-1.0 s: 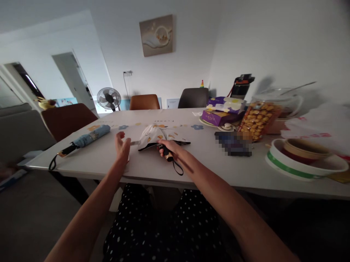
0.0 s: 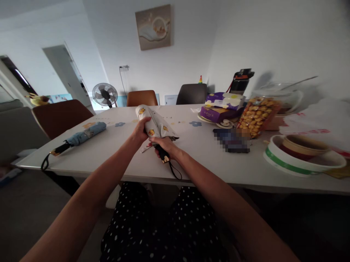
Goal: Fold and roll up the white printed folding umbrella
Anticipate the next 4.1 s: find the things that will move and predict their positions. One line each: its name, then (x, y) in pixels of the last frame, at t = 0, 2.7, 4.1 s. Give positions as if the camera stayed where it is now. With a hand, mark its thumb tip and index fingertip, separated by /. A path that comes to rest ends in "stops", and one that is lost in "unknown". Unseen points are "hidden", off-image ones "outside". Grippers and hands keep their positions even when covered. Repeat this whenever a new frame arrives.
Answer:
left hand: (152, 119)/(154, 117) (137, 135)/(141, 131) (146, 123)/(154, 127)
right hand: (151, 139)/(151, 145) (161, 130)/(160, 140) (152, 143)/(154, 149)

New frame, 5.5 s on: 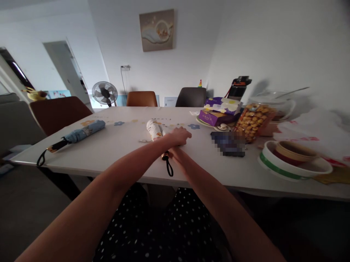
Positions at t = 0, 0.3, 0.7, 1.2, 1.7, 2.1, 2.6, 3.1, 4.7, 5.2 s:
white printed folding umbrella: (158, 134) (158, 133) (158, 133) (159, 132) (156, 132) (152, 134) (148, 134) (156, 129) (158, 133) (160, 136)
left hand: (184, 143)/(190, 140) (184, 143)/(187, 143) (188, 126)/(188, 126) (151, 111)/(150, 110) (134, 136)/(132, 134) (133, 125)/(131, 128) (132, 122)/(133, 127) (153, 122)/(151, 127) (180, 148)/(185, 142) unknown

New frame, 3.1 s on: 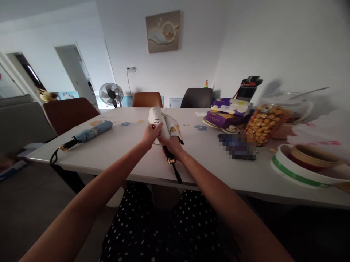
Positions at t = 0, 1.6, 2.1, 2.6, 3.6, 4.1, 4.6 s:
white printed folding umbrella: (163, 130) (164, 134) (167, 137) (170, 141) (161, 134) (158, 135) (166, 130)
left hand: (160, 123)/(158, 128) (187, 149)/(192, 144) unknown

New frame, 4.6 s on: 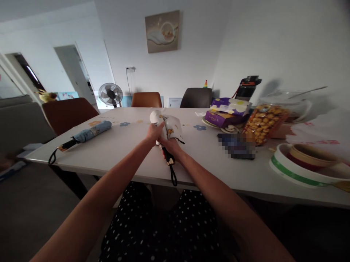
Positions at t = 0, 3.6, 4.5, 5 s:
left hand: (165, 122)/(163, 126) (157, 112)/(155, 113) (154, 135)/(154, 138) (159, 129)/(160, 126)
right hand: (156, 138)/(160, 145) (165, 137)/(167, 140) (167, 131)/(167, 140) (162, 138)/(165, 140)

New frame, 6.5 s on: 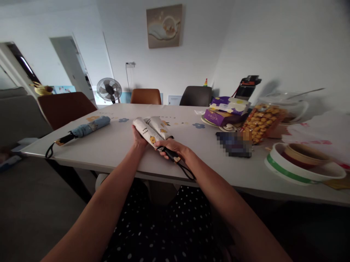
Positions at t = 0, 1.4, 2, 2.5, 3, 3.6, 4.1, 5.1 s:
white printed folding umbrella: (154, 134) (162, 131) (161, 130) (160, 131) (162, 132) (161, 131) (162, 127) (163, 131)
left hand: (132, 121)/(146, 120) (184, 142)/(188, 136) (178, 139)/(181, 140) (180, 122)/(182, 123) (157, 114)/(162, 115) (146, 135)/(150, 134) (150, 136)/(153, 136) (199, 144)/(198, 138)

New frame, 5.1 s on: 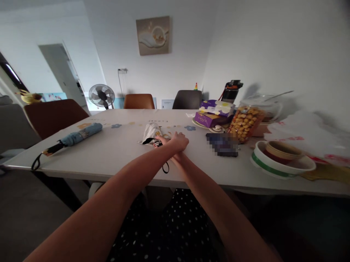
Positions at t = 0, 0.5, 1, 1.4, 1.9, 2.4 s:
left hand: (190, 146)/(189, 141) (189, 139)/(185, 134) (171, 125)/(172, 126) (150, 126)/(153, 128) (141, 136)/(144, 132) (152, 125)/(151, 124)

